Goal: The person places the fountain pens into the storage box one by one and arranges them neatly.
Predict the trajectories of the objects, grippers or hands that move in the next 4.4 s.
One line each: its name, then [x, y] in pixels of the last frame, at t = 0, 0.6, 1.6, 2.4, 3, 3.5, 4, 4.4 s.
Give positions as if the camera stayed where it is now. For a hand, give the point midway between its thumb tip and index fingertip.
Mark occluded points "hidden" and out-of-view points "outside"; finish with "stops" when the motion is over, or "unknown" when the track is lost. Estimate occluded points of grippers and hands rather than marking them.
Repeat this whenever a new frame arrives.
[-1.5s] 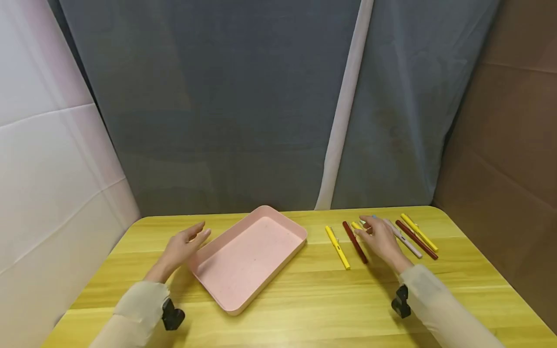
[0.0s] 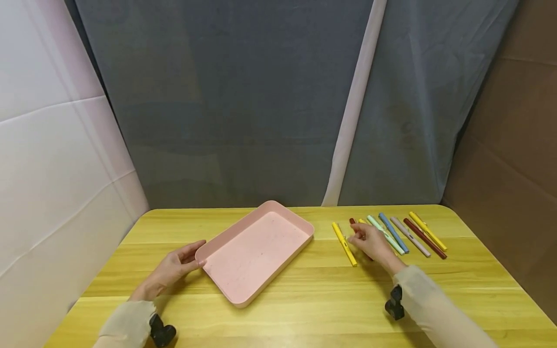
yellow fountain pen: [345, 244] [345, 244] [345, 244] [343, 244] [343, 243] [339, 237] [319, 229] [297, 229]
right hand: [337, 231] [333, 235] [331, 238] [328, 241] [329, 240] [327, 234] [306, 226] [285, 226]

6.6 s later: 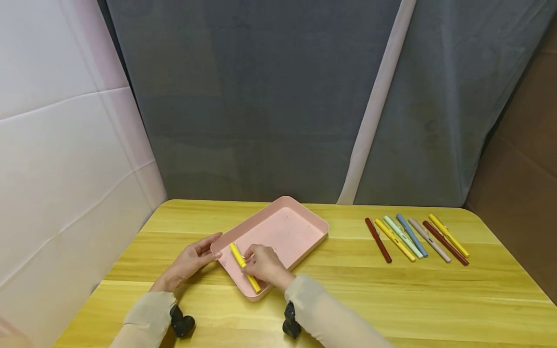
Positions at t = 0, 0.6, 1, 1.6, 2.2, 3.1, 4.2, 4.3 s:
yellow fountain pen: [245, 268] [240, 272] [239, 273] [236, 275] stops
right hand: [233, 264] [228, 270] [226, 269] [223, 270] [223, 271] [252, 242] [335, 228] [340, 227]

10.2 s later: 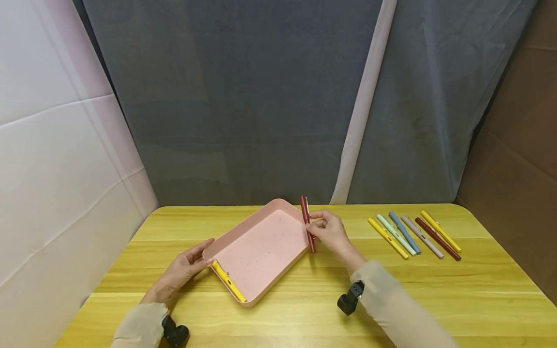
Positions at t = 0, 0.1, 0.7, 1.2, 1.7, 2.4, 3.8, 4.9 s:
dark red fountain pen: [308, 224] [304, 224] [283, 228] [271, 236] [255, 244] [245, 256] [238, 272] [237, 275]
right hand: [295, 221] [292, 221] [271, 226] [258, 232] [242, 242] [232, 254] [226, 270] [224, 272]

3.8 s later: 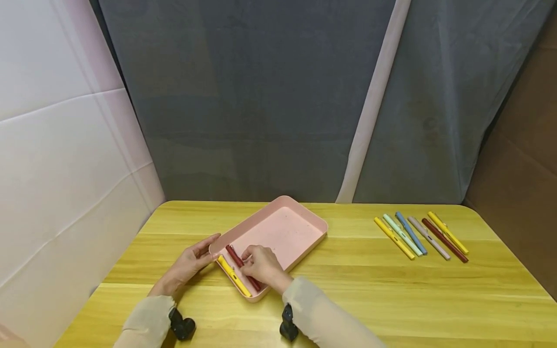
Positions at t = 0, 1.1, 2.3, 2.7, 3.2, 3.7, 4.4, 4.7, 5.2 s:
right hand: [232, 265] [230, 267] [230, 268] [230, 268] [230, 267] [229, 263] [240, 250] [249, 244] [275, 235]

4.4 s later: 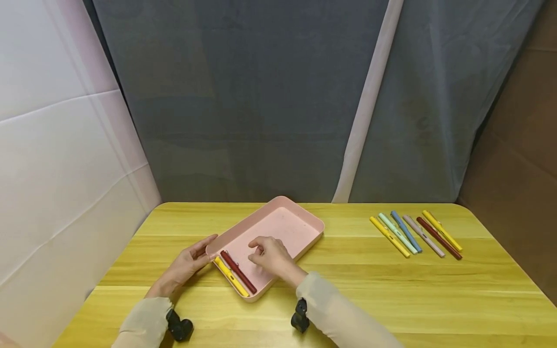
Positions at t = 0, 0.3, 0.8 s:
right hand: [237, 251] [246, 244] [272, 235]

